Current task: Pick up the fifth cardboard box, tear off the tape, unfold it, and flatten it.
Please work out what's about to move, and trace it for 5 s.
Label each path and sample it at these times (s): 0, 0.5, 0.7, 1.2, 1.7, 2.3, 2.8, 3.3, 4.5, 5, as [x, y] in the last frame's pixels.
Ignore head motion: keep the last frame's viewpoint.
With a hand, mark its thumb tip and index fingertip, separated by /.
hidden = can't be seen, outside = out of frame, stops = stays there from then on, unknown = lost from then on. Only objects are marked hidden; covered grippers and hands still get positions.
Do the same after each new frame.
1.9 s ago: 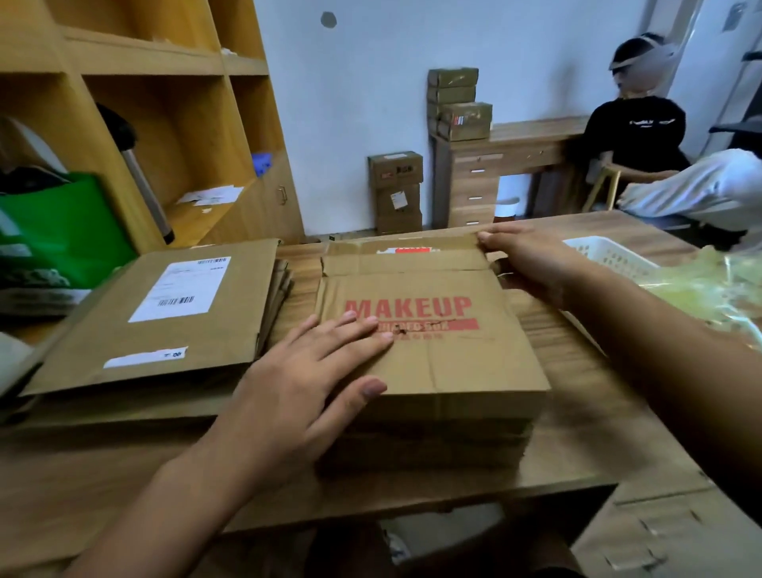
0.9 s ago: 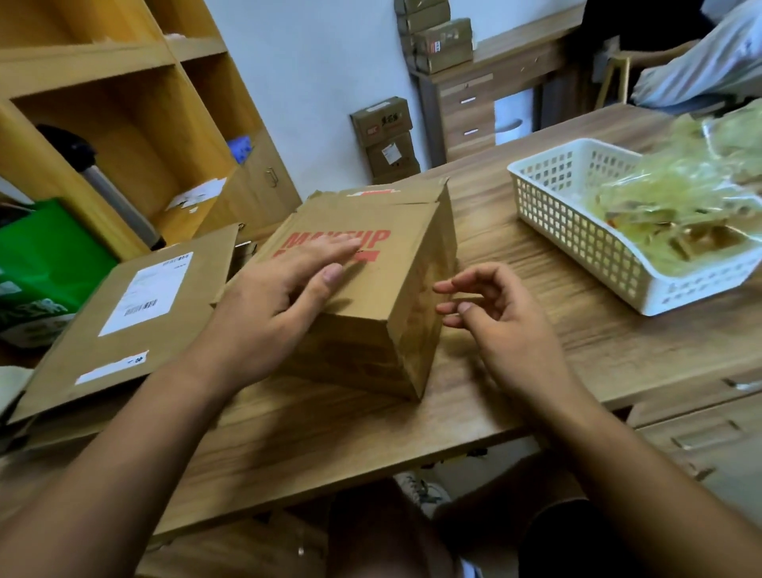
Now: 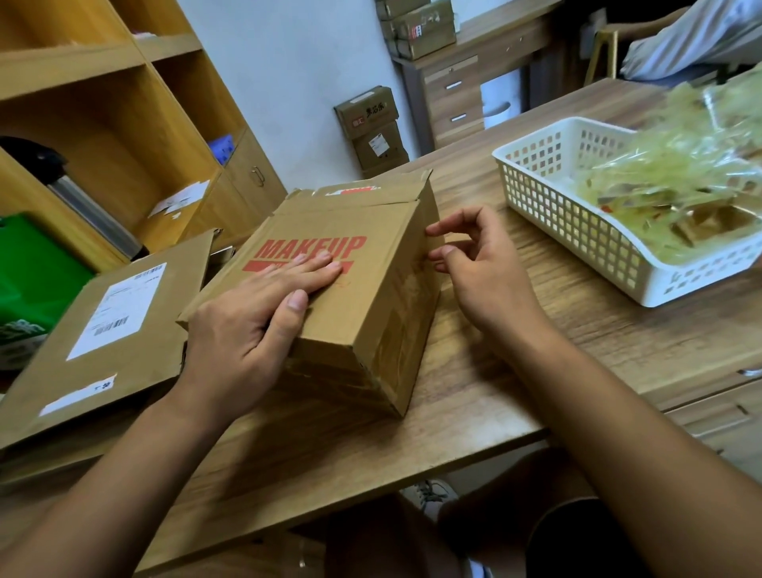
brown MAKEUP cardboard box: [339, 286] [334, 287] [333, 288] [327, 285] [327, 282] [328, 285] [322, 281] [319, 281] [328, 292] [320, 285]
strip of clear yellowish packing tape: [399, 328] [399, 328] [399, 328] [399, 328] [399, 328] [414, 270] [399, 283] [405, 270] [415, 286] [418, 276]
left hand: [296, 286]/[329, 261] [292, 288]/[326, 265] [290, 288]/[325, 263] [285, 279]/[322, 256] [288, 279]/[323, 255] [287, 274]/[324, 257] [283, 278]/[318, 258] [317, 311]/[325, 258] [311, 337]/[324, 270] [325, 319]/[334, 271]
right hand: [448, 253]/[441, 225] [434, 247]/[436, 222] [431, 240]/[430, 223] [437, 276]/[426, 260] [421, 241]/[416, 225] [430, 254]/[435, 256] [444, 266]/[444, 261] [413, 247]/[420, 250] [423, 296]/[426, 308] [418, 289]/[419, 254]

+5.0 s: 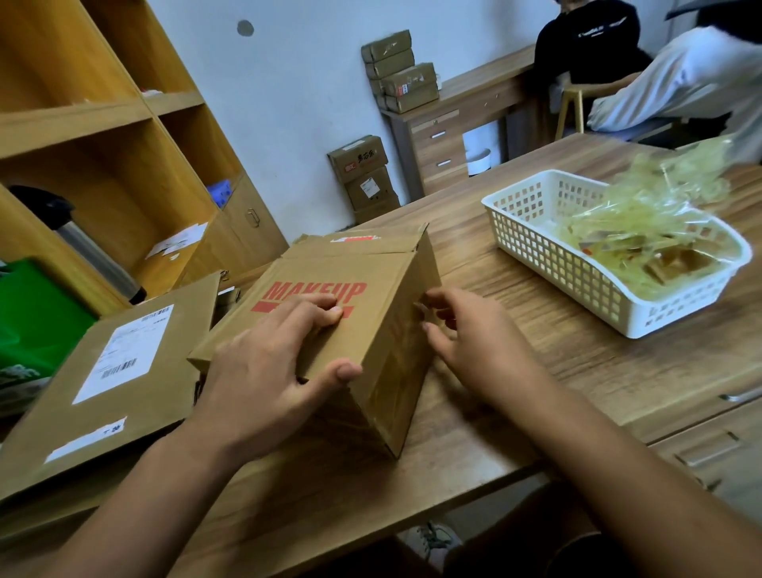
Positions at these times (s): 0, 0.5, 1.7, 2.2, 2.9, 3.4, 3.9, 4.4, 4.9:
brown MAKEUP cardboard box: [339, 324] [343, 326] [334, 319] [329, 320] [322, 322] stops
strip of clear yellowish packing tape: [421, 312] [423, 319] [433, 352] [395, 409] [406, 366] [394, 368] [395, 375] [385, 418] [407, 368]
left hand: [349, 355]/[348, 310] [367, 352]/[392, 293] [357, 323]/[371, 277] [359, 321]/[367, 270] [364, 315]/[367, 265] stops
right hand: [422, 325]/[422, 293] [434, 320]/[427, 317] [422, 364]/[420, 323] [417, 475]/[399, 457] [490, 356]/[492, 291] [387, 377]/[404, 342] [411, 377]/[400, 358] [420, 482]/[385, 453] [430, 380]/[415, 342]

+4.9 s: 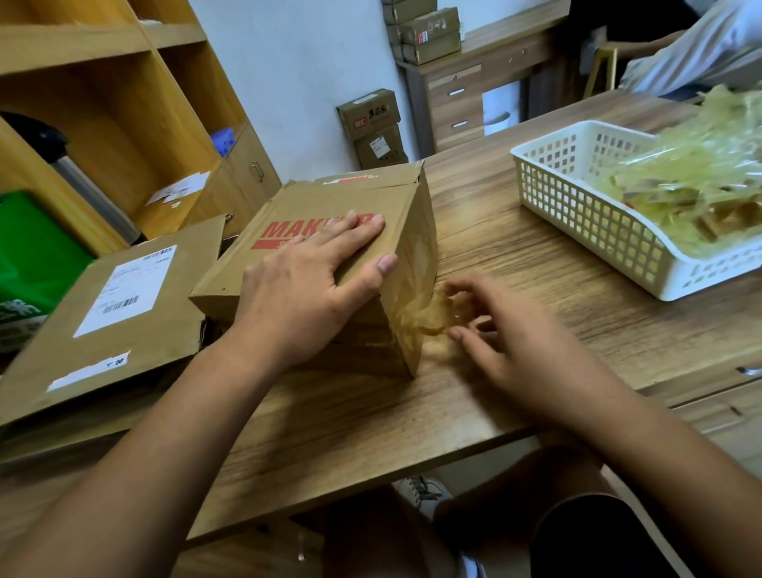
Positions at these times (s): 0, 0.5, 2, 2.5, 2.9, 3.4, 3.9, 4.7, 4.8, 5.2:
brown MAKEUP cardboard box: [337, 260] [336, 260] [332, 260] [331, 260] [355, 262] stops
strip of clear yellowish packing tape: [426, 316] [456, 341] [367, 368] [434, 338] [452, 301] [418, 323] [449, 324] [410, 330] [407, 326] [417, 311]
left hand: [387, 252]/[387, 205] [387, 251]/[386, 204] [406, 250]/[393, 202] [410, 278]/[387, 215] [391, 273]/[390, 210] [400, 268]/[395, 206] [399, 263]/[389, 201] stops
right hand: [449, 330]/[436, 289] [478, 317]/[474, 333] [385, 422]/[352, 405] [438, 350]/[427, 318] [483, 324]/[471, 307] [420, 374]/[394, 354] [454, 326]/[443, 311] [439, 334]/[408, 344] [433, 321]/[399, 312] [430, 300]/[438, 284]

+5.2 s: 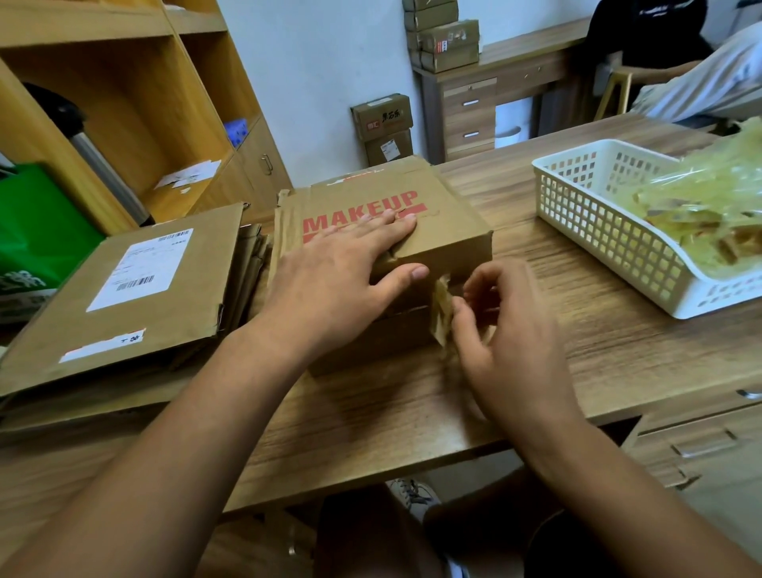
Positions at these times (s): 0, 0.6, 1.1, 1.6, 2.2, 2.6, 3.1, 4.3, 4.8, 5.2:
brown MAKEUP cardboard box: [381, 254] [379, 252] [379, 252] [378, 251] [373, 251] [366, 252] stops
strip of clear yellowish packing tape: [442, 310] [427, 311] [384, 346] [426, 308] [419, 307] [413, 297] [413, 294] [401, 328] [393, 337] [358, 347]
left hand: [426, 259]/[417, 198] [428, 253]/[412, 196] [429, 254]/[410, 195] [427, 250]/[409, 194] [425, 244]/[406, 194] [401, 266]/[399, 211] [364, 266]/[389, 218] [376, 253]/[382, 227] [354, 260]/[369, 229] [364, 262]/[375, 229]
right hand: [454, 300]/[464, 285] [443, 341]/[426, 303] [405, 377]/[378, 341] [444, 310]/[467, 284] [395, 331]/[434, 273] [430, 295]/[430, 285] [399, 305]/[416, 294] [423, 335]/[429, 325] [359, 382]/[390, 321] [390, 391]/[353, 369]

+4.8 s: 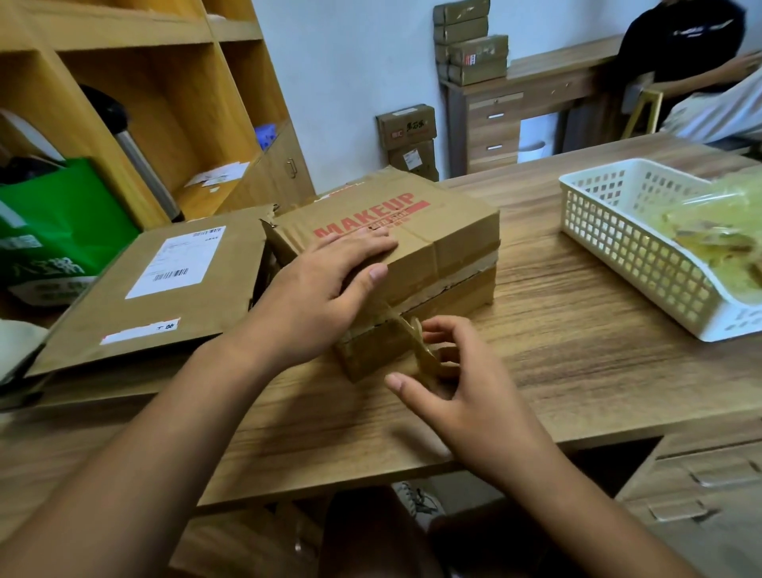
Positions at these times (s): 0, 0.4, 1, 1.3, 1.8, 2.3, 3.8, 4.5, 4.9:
brown MAKEUP cardboard box: [393, 256] [392, 255] [393, 258] [393, 256] [384, 258] [394, 252] [368, 262] [379, 267] [381, 267]
strip of clear yellowish packing tape: [417, 340] [382, 347] [381, 353] [402, 326] [394, 317] [451, 311] [473, 285] [459, 299] [406, 333]
left hand: [383, 264]/[398, 235] [392, 267]/[403, 236] [404, 269]/[412, 239] [407, 266]/[411, 238] [380, 257]/[400, 223] [413, 281]/[437, 229] [437, 245]/[428, 210] [443, 245]/[429, 211] [444, 249]/[428, 216]
right hand: [383, 381]/[413, 325] [411, 392]/[377, 369] [423, 378]/[393, 358] [411, 329]/[420, 281] [386, 339]/[396, 315] [467, 326]/[454, 319] [463, 304]/[483, 271] [460, 332]/[452, 322] [403, 385]/[388, 378]

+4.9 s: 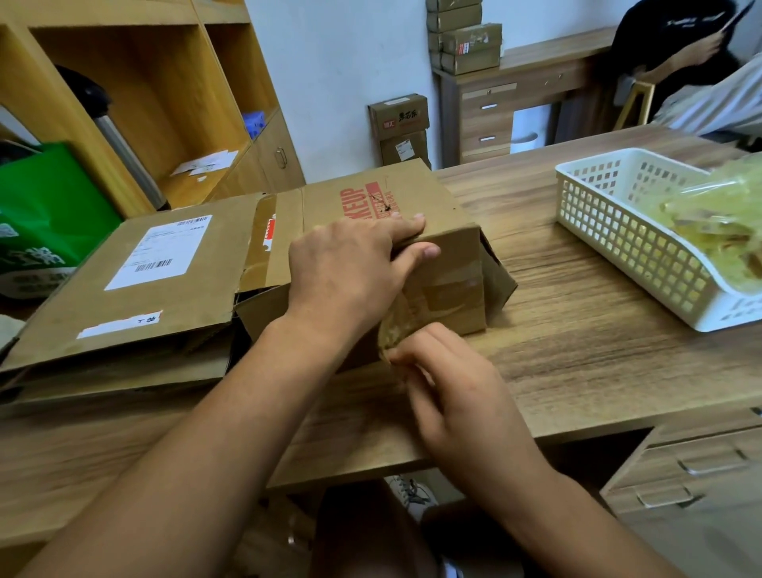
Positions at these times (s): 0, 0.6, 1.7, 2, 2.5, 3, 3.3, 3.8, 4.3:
brown MAKEUP cardboard box: [375, 256] [367, 257] [393, 253] [420, 248] [443, 265] [422, 249] [414, 253] [416, 239] [434, 253]
strip of clear yellowish packing tape: [401, 324] [413, 312] [731, 205] [733, 192] hidden hidden hidden hidden hidden
left hand: [441, 237]/[424, 203] [411, 245]/[415, 207] [378, 318]/[389, 260] [408, 317]/[426, 259] [361, 291]/[402, 247] [393, 326]/[385, 228] [433, 364]/[402, 248] [423, 312]/[410, 242] [371, 236]/[379, 307]
right hand: [399, 377]/[383, 371] [458, 310]/[447, 299] [750, 225]/[725, 220] outside/[749, 189] [564, 306]/[544, 196] [524, 300]/[502, 210] [522, 299]/[496, 209] [542, 245]/[517, 181] [467, 351]/[457, 285]

